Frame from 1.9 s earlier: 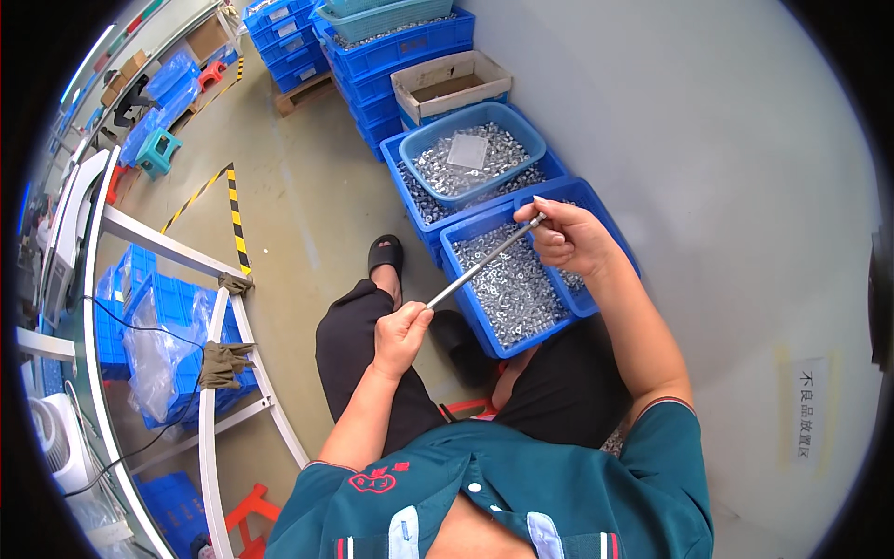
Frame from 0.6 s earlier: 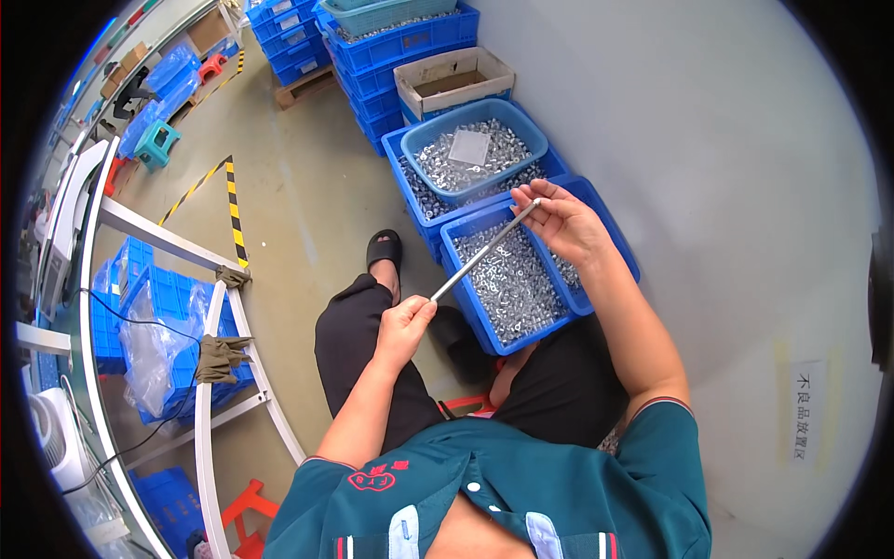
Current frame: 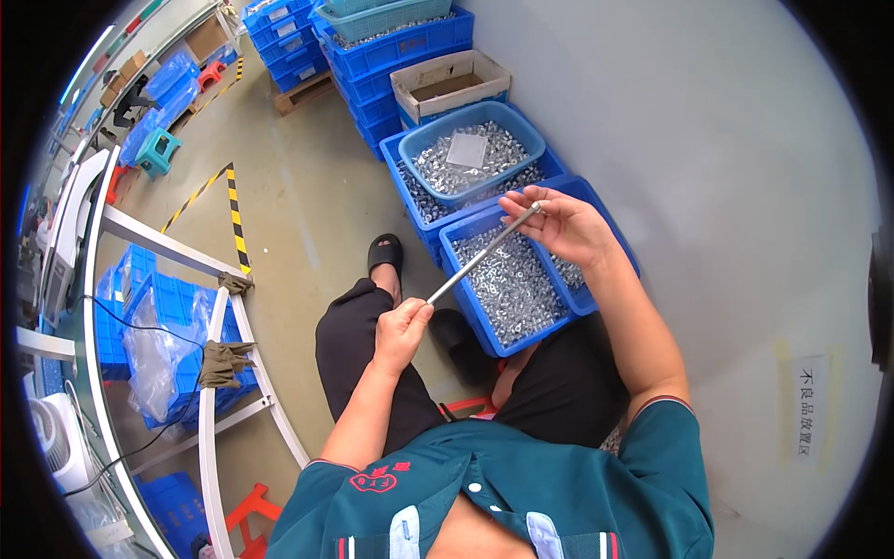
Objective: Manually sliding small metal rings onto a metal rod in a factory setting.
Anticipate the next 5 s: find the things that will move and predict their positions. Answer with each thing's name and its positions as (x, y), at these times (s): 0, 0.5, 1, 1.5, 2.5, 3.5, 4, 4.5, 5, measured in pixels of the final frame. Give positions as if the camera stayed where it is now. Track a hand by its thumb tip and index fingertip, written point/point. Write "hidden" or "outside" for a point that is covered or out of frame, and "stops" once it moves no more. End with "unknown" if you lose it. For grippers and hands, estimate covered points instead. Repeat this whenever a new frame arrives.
thin metal rod: (482, 256) (477, 249) (478, 257) (478, 260) (490, 260) (465, 243) stops
right hand: (542, 202)/(527, 191) (537, 202)/(519, 193) (549, 184)/(542, 191) (527, 198)/(530, 207) (548, 200)/(547, 207) (487, 260)/(498, 245) (476, 288)/(484, 281) (501, 248)/(494, 257) (501, 244)/(495, 248)

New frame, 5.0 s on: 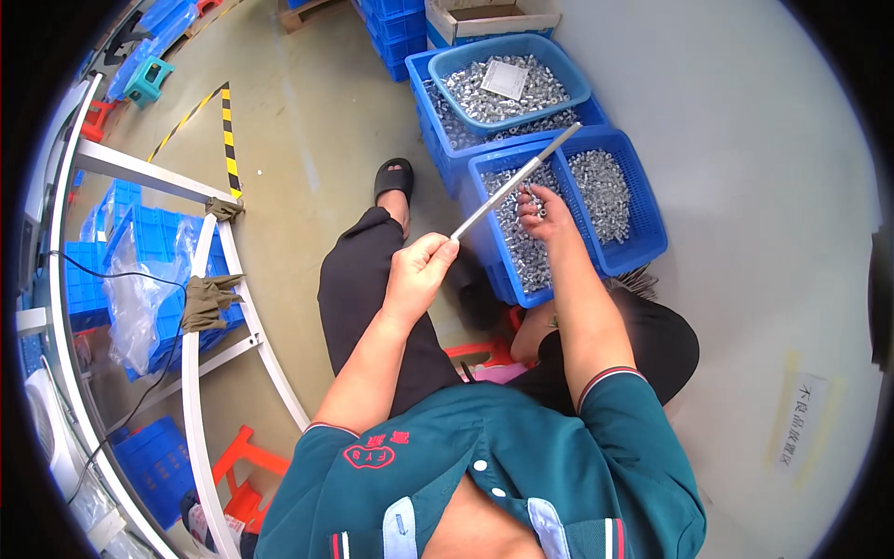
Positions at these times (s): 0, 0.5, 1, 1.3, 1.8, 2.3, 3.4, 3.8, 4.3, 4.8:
thin metal rod: (514, 182) (518, 193) (517, 200) (514, 196) (517, 206) (511, 194) (515, 206) (515, 195) (516, 200) (516, 203)
handful of small metal rings: (536, 204) (604, 179) (605, 181) (596, 183) (604, 185) (597, 181) (609, 187) (607, 184) (608, 178) (603, 175)
right hand: (531, 185)/(524, 189) (600, 162)/(589, 158) (600, 164)/(589, 162) (590, 170)/(581, 167) (598, 160)/(592, 163) (591, 157)/(574, 164) (593, 169)/(580, 165) (595, 159)/(578, 166) (604, 144)/(592, 157) (596, 143)/(582, 148)

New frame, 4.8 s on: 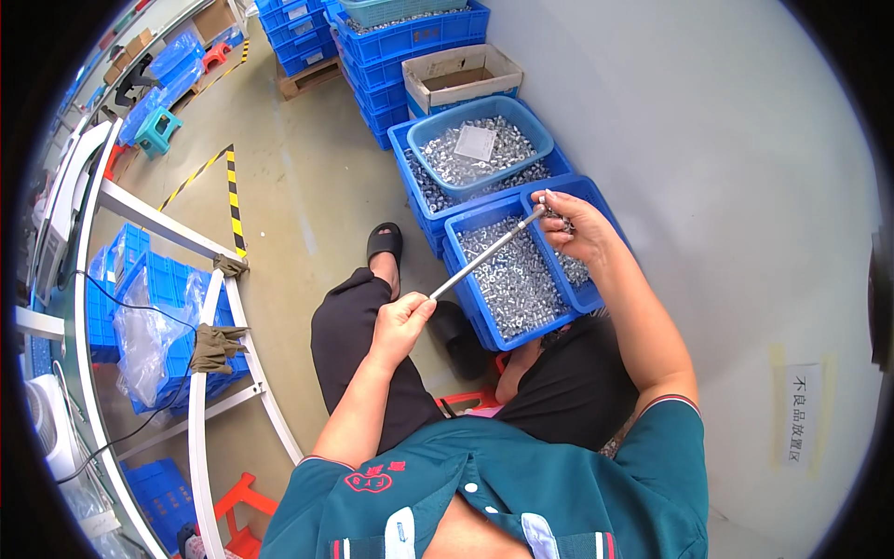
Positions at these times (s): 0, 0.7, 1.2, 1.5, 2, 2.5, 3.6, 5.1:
thin metal rod: (485, 254) (484, 255) (486, 249) (485, 241) (481, 240) stops
right hand: (549, 190)/(537, 196) (544, 199)/(537, 205) (552, 192)/(541, 200) (558, 188)/(540, 191) (537, 190)/(530, 193) (550, 193)/(528, 194) (536, 198)/(519, 208) (549, 196)/(535, 203)

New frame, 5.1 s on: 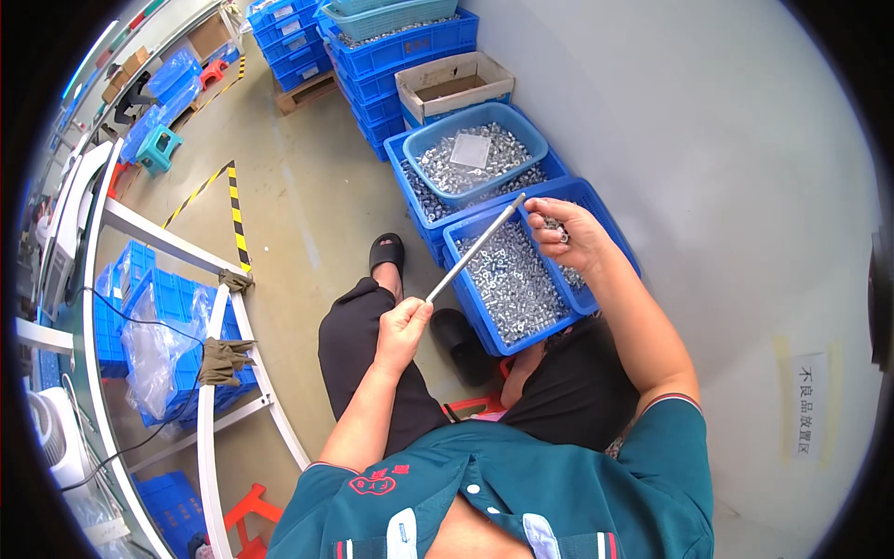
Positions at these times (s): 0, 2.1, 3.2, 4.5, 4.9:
thin metal rod: (475, 247) (477, 250) (486, 258) (500, 245) (520, 242)
handful of small metal rings: (556, 228) (553, 226) (561, 221) (549, 264) hidden
left hand: (430, 305)/(429, 316) (431, 306)/(429, 319) (434, 310)/(432, 320) (454, 299)/(453, 313) (485, 293)/(487, 276)
right hand: (542, 200)/(529, 208) (542, 202)/(529, 209) (551, 194)/(539, 199) (526, 242)/(524, 255) (506, 290)/(492, 268)

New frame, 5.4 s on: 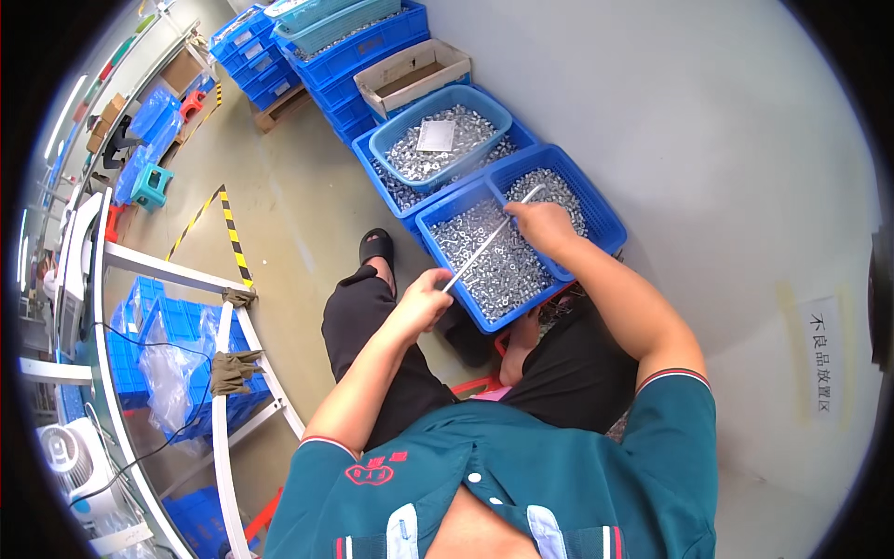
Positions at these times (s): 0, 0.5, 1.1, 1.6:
thin metal rod: (489, 242) (466, 241) (452, 223) (449, 232)
left hand: (448, 301)/(449, 278) (428, 299)/(431, 294) (415, 287)/(423, 295) (412, 293)/(416, 299)
right hand: (520, 219)/(507, 211) (552, 195)/(549, 189) (509, 169)/(502, 176) (484, 165)/(484, 170)

